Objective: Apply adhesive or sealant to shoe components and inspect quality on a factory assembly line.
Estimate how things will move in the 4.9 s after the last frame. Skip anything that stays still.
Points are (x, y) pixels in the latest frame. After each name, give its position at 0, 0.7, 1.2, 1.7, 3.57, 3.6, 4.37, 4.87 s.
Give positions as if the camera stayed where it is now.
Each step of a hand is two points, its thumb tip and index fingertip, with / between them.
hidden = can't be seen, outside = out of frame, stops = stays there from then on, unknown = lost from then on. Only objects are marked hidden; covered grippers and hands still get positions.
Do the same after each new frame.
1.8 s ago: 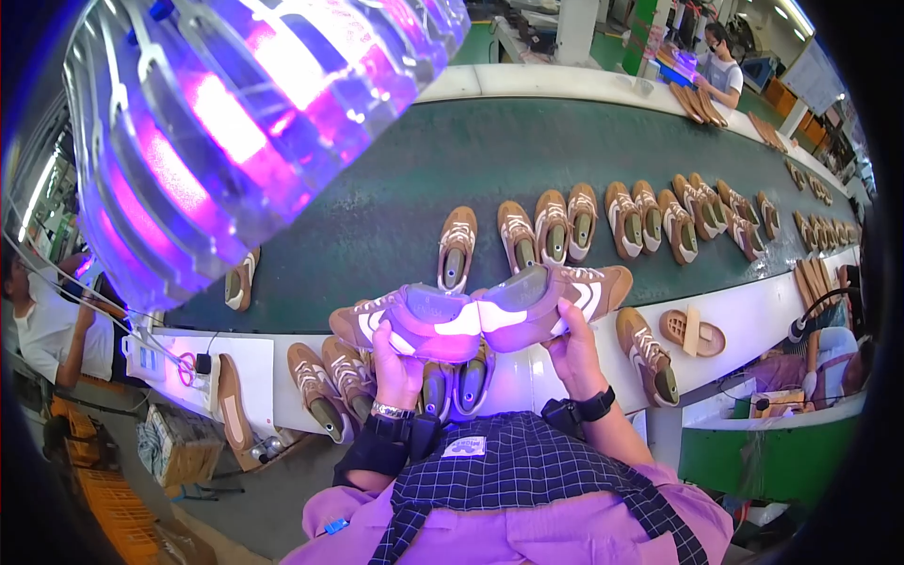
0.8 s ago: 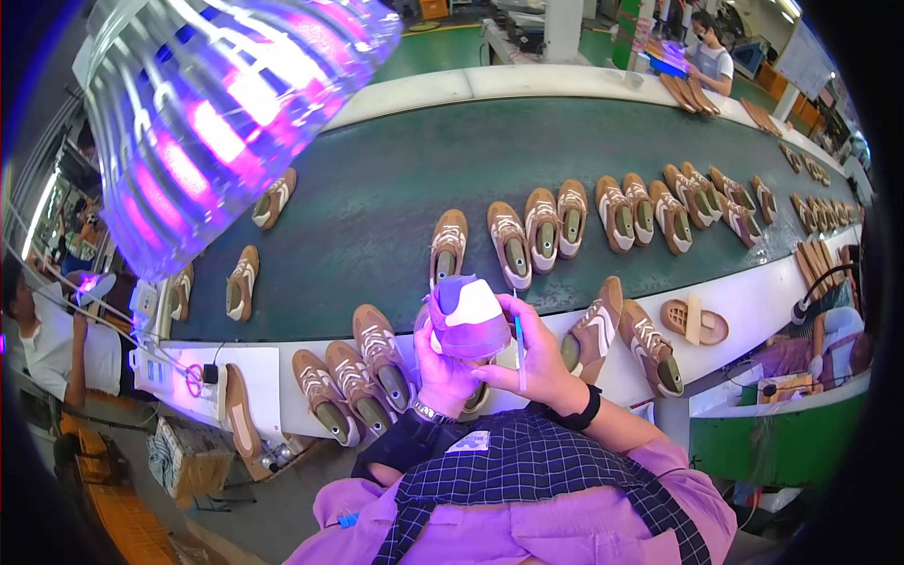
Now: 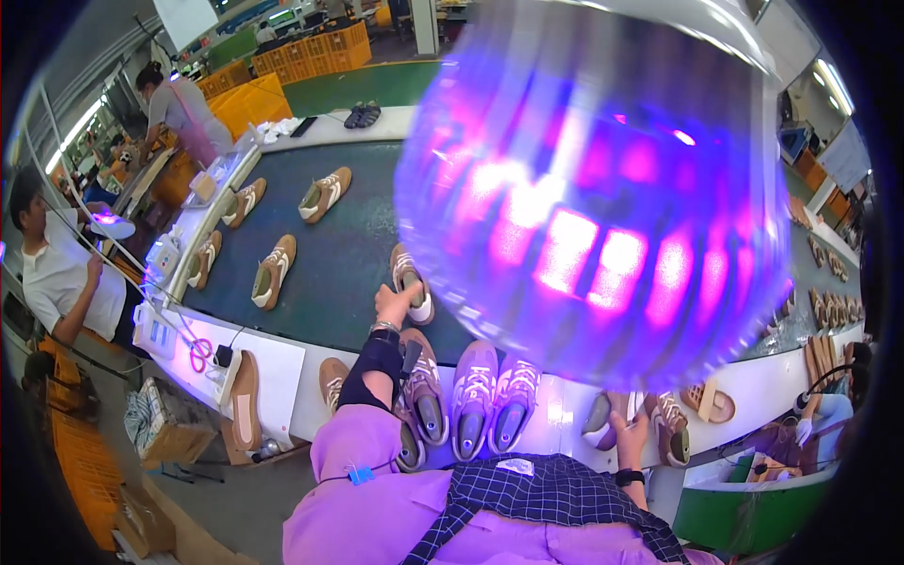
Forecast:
brown sneaker with white stripes: (411, 281) (403, 271) (396, 263) (400, 272) (516, 277) stops
brown sneaker with white stripes: (610, 412) (570, 317) (455, 201) stops
brown sneaker with white stripes: (500, 294) (500, 294) (500, 294) (492, 296) (522, 352) (526, 353) (491, 374) (499, 328)
brown sneaker with white stripes: (559, 295) (559, 295) (559, 295) (559, 295) (585, 341) (585, 341) (554, 367) (611, 322)
left hand: (420, 287)/(387, 288) (442, 311)/(412, 291) (437, 308)/(408, 294) (433, 305)/(405, 292) (489, 365)/(533, 339) (494, 365)/(538, 341) (455, 368)/(491, 359) (460, 328)/(478, 307)
right hand: (617, 413)/(637, 407) (605, 322)/(586, 324) (480, 228)/(488, 239) (487, 302)/(492, 302) (631, 366)/(604, 335) (631, 370)/(606, 339) (594, 374)/(553, 353) (644, 321)/(631, 305)

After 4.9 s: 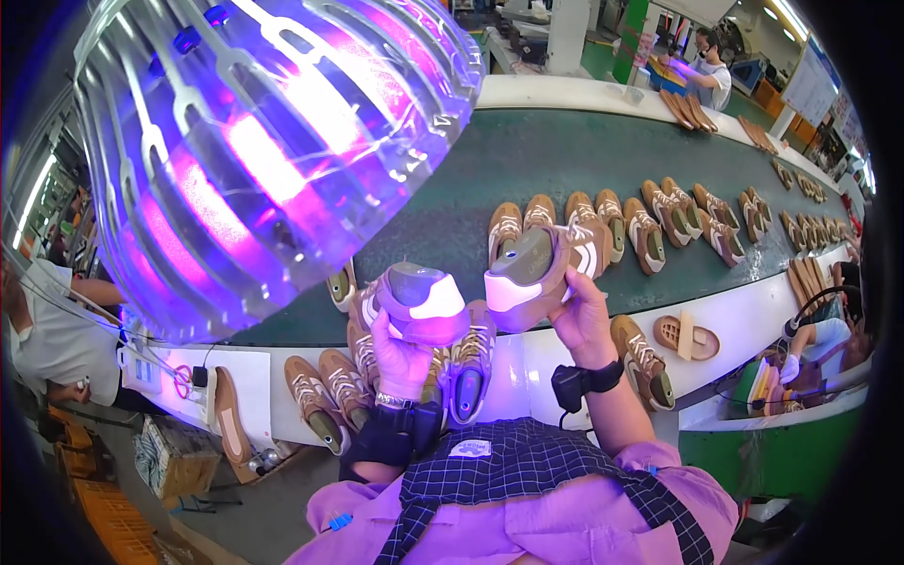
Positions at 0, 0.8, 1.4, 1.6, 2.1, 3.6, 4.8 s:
brown sneaker with white stripes: (412, 305) (418, 314) (419, 320) (413, 318) (518, 344) (570, 381) (570, 381)
brown sneaker with white stripes: (544, 275) (537, 294) (540, 293) (541, 296) (582, 323) (617, 290) (581, 306)
brown sneaker with white stripes: (472, 364) (472, 364) (472, 364) (472, 364) (472, 364) (484, 333) (442, 327)
left hand: (379, 311)/(397, 286) (391, 322)/(409, 307) (389, 322)/(402, 313) (390, 321)/(403, 311) (502, 334)/(525, 331) (477, 334)/(473, 316) (424, 333)/(431, 312)
right hand: (571, 272)/(556, 257) (554, 293)/(541, 282) (553, 298)/(543, 288) (554, 298)/(542, 287) (604, 320)/(585, 317) (641, 303)/(623, 283) (590, 318)/(577, 309)

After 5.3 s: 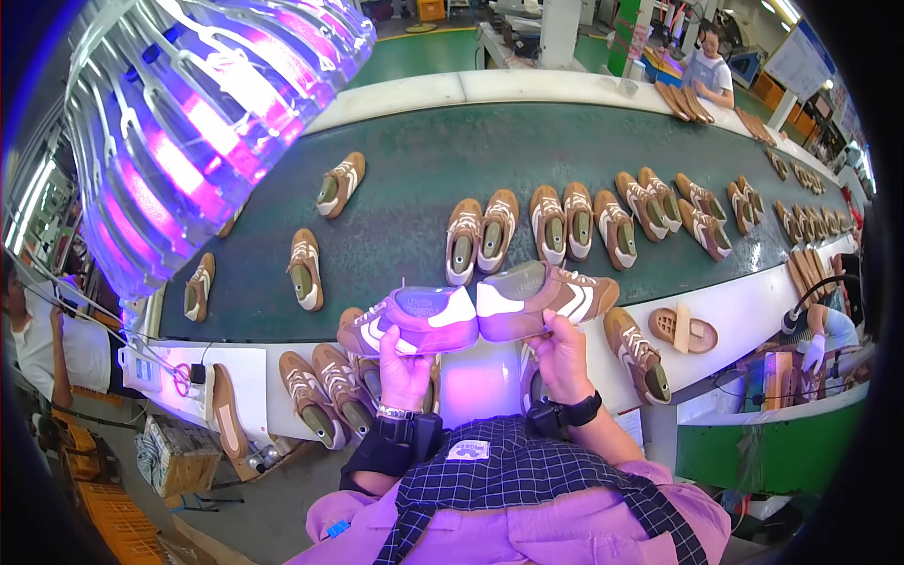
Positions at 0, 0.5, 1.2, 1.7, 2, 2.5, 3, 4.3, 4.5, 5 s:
brown sneaker with white stripes: (544, 299) (552, 298) (508, 307) (515, 375) (475, 314) (384, 185) stops
brown sneaker with white stripes: (410, 322) (400, 320) (438, 326) (355, 296) (364, 261) (367, 264) (364, 264) (349, 263) stops
brown sneaker with white stripes: (462, 240) (462, 240) (462, 240) (462, 240) (462, 240) (462, 240) (450, 241) (417, 263) (403, 288) (383, 324)
brown sneaker with white stripes: (497, 230) (497, 230) (497, 230) (497, 230) (497, 230) (497, 230) (497, 230) (497, 230) (497, 230) (475, 230)
left hand: (393, 326)/(402, 310) (392, 327)/(394, 308) (397, 338)/(444, 327) (329, 249)/(361, 241) (385, 276)/(352, 267) (384, 284)/(356, 275) (384, 282)/(356, 276) (394, 302)/(394, 299) (379, 299)/(405, 288) (367, 338)/(408, 324)
right hand: (552, 312)/(541, 303) (554, 317)/(549, 298) (547, 302)/(500, 304) (522, 314)/(484, 320) (502, 299)/(462, 313) (406, 177)/(399, 191) (443, 259)/(464, 243) (437, 272)/(438, 273) (458, 277)/(457, 274) (461, 246)/(478, 243)

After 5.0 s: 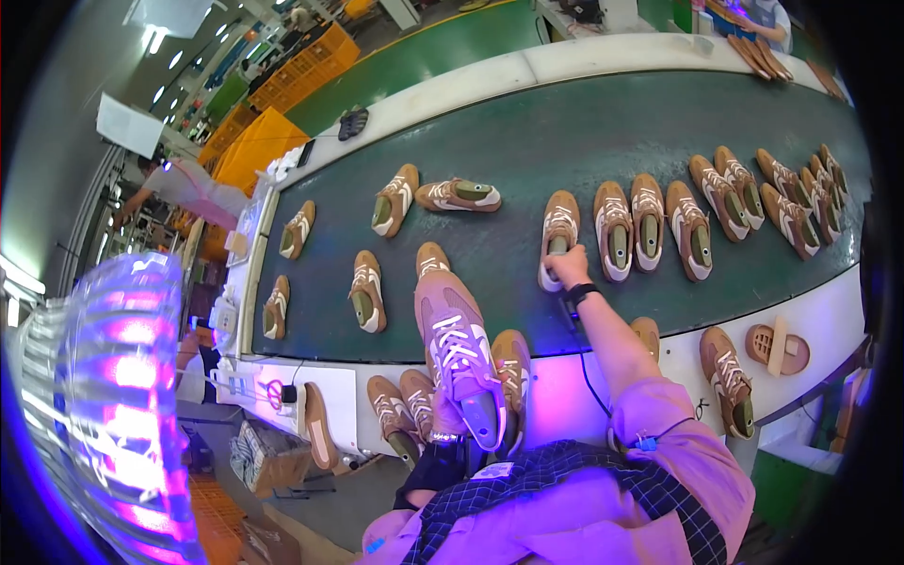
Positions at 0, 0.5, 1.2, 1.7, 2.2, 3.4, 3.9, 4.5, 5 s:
brown sneaker with white stripes: (460, 359) (494, 364) (497, 383) (488, 369) (483, 350) (484, 352) (487, 369) (519, 400) (526, 397)
brown sneaker with white stripes: (559, 240) (582, 345) (550, 400) (606, 361) (616, 338) (617, 344) (599, 359) (562, 398) (562, 398)
left hand: (439, 382)/(486, 358) (464, 390)/(517, 357) (478, 403)/(504, 387) (466, 387)/(503, 353) (462, 357)/(476, 338) (466, 359)/(472, 346) (465, 370)/(486, 346) (500, 404)/(523, 359) (506, 403)/(523, 357)
right hand: (545, 259)/(564, 252) (622, 392)/(603, 336) (575, 430)/(544, 387) (625, 366)/(597, 334) (636, 346)/(624, 328) (631, 352)/(617, 338) (623, 358)/(607, 341) (704, 378)/(705, 374) (758, 385)/(762, 383)

